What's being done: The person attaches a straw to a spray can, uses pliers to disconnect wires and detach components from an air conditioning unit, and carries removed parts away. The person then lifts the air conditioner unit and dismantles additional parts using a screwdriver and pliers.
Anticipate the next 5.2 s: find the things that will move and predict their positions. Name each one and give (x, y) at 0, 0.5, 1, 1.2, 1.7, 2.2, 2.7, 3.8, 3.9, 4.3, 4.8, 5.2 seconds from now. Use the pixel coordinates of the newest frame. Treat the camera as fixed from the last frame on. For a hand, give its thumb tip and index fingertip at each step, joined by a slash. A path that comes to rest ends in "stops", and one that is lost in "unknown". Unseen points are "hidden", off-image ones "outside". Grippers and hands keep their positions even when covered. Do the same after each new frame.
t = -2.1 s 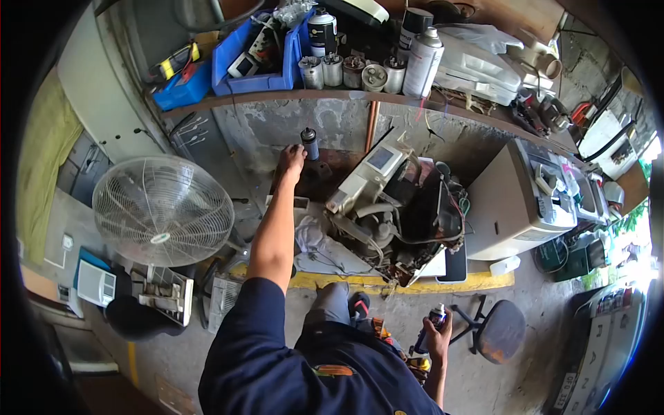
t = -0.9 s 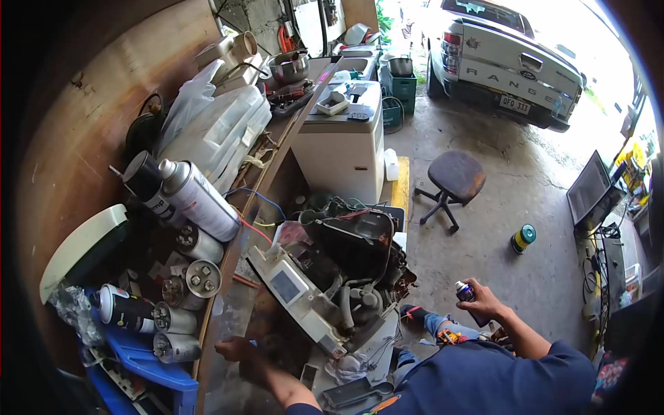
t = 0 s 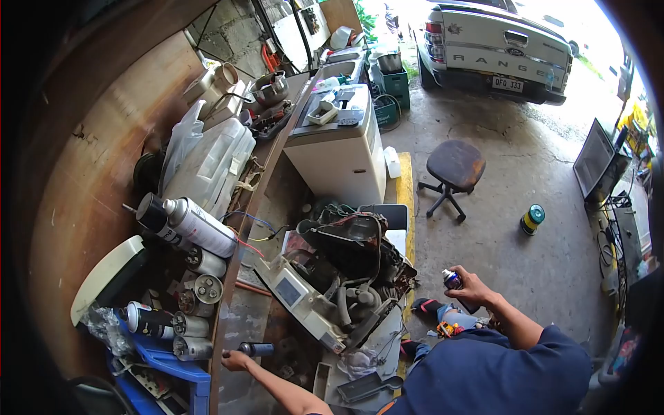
blue and yellow WD-40 spray can: (460, 288) (442, 267) (473, 224) (483, 215) (499, 205) (503, 206) (494, 208) (487, 229) (487, 229) (480, 228) (469, 235) (445, 266)
thin red spray straw: hidden (329, 347) (437, 226) (452, 212) (472, 199) (473, 202) (473, 212) (456, 222) (456, 224) (448, 231) (436, 237) (397, 271)
left hand: (220, 352)/(225, 354) (353, 346)/(356, 344) (446, 215)/(444, 214) (461, 201)/(458, 201) (481, 190)/(478, 191) (480, 195)/(479, 195) (482, 199)/(483, 193) (473, 209)/(474, 205) (471, 210)/(473, 206) (464, 216)/(466, 212) (453, 225)/(457, 220) (411, 262)/(417, 256)
right hand: (449, 295)/(450, 274) (435, 275)/(423, 255) (460, 190)/(446, 203) (471, 185)/(461, 196) (485, 178)/(475, 188) (491, 182)/(479, 189) (490, 200)/(480, 199) (483, 206)/(472, 206) (481, 203)/(470, 205) (475, 214)/(466, 215) (463, 226)/(455, 222) (442, 272)/(422, 253)

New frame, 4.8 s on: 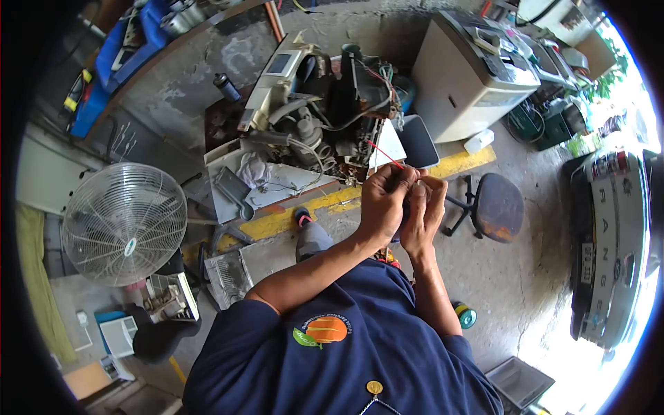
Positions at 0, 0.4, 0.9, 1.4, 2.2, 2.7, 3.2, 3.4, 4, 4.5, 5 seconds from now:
blue and yellow WD-40 spray can: (407, 205) (357, 183) (322, 156) (319, 152) (318, 150) (318, 149) (307, 85) (258, 80) outside outside outside
thin red spray straw: (387, 157) (336, 135) (314, 123) (309, 121) (308, 119) (308, 119) (296, 45) (242, 45) outside hidden hidden
left hand: (410, 175)/(418, 179) (352, 146)/(361, 150) (317, 139)/(325, 139) (312, 152)/(321, 143) (311, 150)/(320, 142) (311, 151)/(321, 144) (291, 197)/(296, 191) (261, 207)/(263, 203) (251, 268)/(258, 269) (276, 251)/(281, 250) (315, 291)/(315, 290)
right hand: (415, 192)/(417, 180) (350, 183)/(362, 148) (317, 159)/(322, 125) (314, 158)/(319, 126) (311, 156)/(317, 125) (311, 155)/(317, 124) (294, 97)/(317, 57) (249, 98)/(265, 50) outside outside outside

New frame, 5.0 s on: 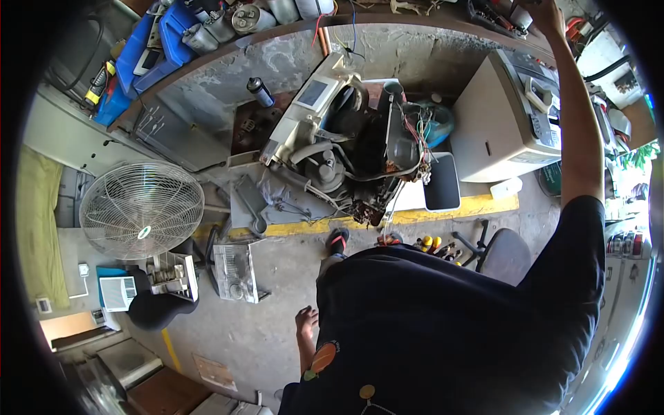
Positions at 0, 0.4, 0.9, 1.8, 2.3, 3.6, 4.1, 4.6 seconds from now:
yellow and black long-nose pliers: hidden hidden hidden (342, 206) (354, 188) (326, 194) (329, 192) (346, 185)
left hand: (310, 307)/(310, 305) (299, 288)/(300, 288) (316, 277)/(317, 278) (338, 207)/(336, 219) (350, 192)/(356, 202) (317, 193)/(320, 202) (321, 191)/(324, 201) (330, 198)/(330, 206)
right hand: (532, 5)/outside (552, 39)/(569, 36) (462, 268)/(460, 284) (348, 212)/(346, 229) (366, 183)/(375, 204) (339, 195)/(328, 214) (341, 192)/(329, 211) (357, 187)/(352, 203)

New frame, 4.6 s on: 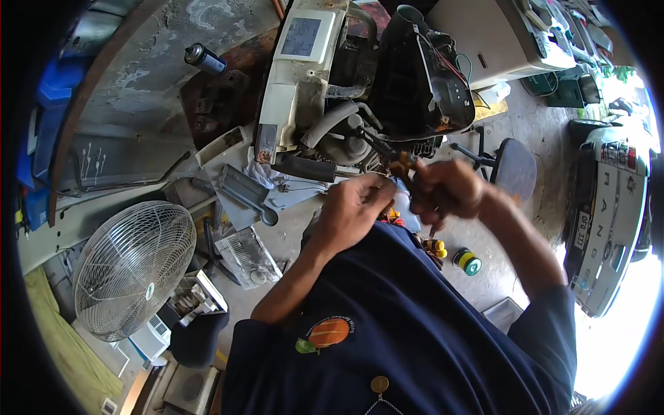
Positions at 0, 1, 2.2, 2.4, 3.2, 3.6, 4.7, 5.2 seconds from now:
yellow and black long-nose pliers: (402, 164) (362, 185) (405, 116) (394, 104) (382, 103) (386, 131) hidden hidden
left hand: (390, 189)/(388, 197) (358, 172)/(368, 185) (358, 212)/(362, 182) (321, 218)/(325, 194) (386, 141)/(383, 102) (406, 148)/(410, 110) (412, 142)/(400, 99) (429, 143)/(420, 107)
right hand: (417, 164)/(421, 190) (373, 192)/(358, 214) (416, 113)/(421, 136) (408, 116)/(424, 122) (344, 73)/(362, 68) (344, 120)/(340, 101) (374, 88)/(396, 81) (324, 101)/(347, 83)

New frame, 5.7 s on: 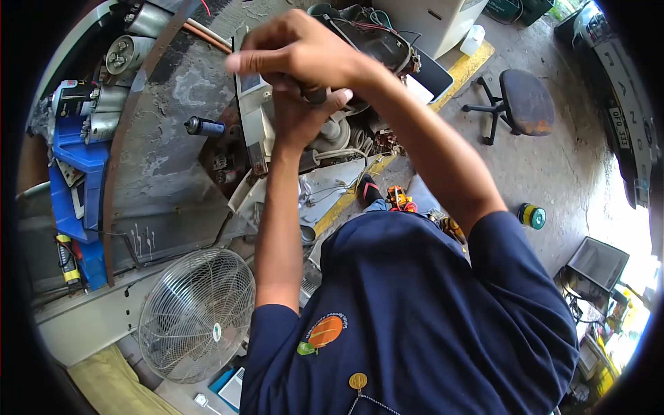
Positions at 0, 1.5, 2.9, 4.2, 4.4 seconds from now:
yellow and black long-nose pliers: (311, 91) (435, 146) (457, 245) (336, 170) (330, 162)
left hand: (342, 99)/(326, 82) (319, 110)/(324, 106) (324, 114)/(327, 107) (327, 148)/(326, 149) (321, 143)/(320, 144)
right hand: (239, 113)/(258, 106) (439, 168)/(442, 160) (461, 233)/(457, 243) (336, 182)/(335, 199) (327, 175)/(322, 191)

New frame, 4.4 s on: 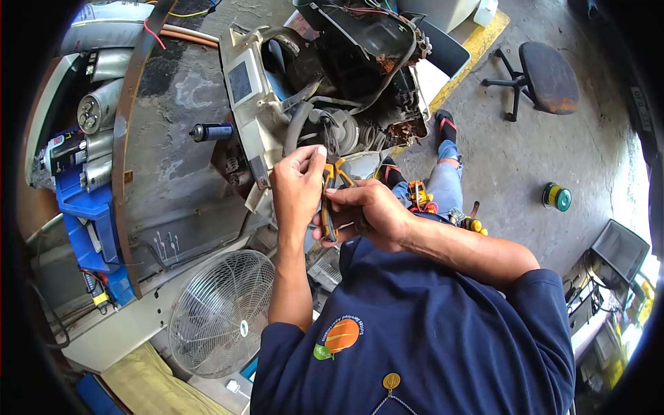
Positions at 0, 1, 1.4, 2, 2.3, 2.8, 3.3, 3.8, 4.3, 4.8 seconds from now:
yellow and black long-nose pliers: (333, 176) (324, 171) (356, 116) (311, 100) (320, 93) (299, 104) (296, 109) (282, 127) (269, 106) hidden
left hand: (323, 155)/(322, 154) (317, 152)/(317, 144) (318, 159)/(317, 150) (305, 120)/(299, 103) (319, 112)/(322, 101) (316, 114)/(322, 104) (314, 116)/(320, 103) (313, 133)/(311, 124) (307, 133)/(305, 105) (313, 118)/(306, 95)
right hand: (329, 194)/(326, 212) (328, 174)/(316, 204) (361, 106)/(392, 134) (316, 93)/(328, 87) (312, 99)/(330, 98) (288, 96)/(295, 87) (262, 100)/(233, 87) (224, 122)/(245, 130) (256, 136)/(229, 120) (219, 110)/(229, 64)

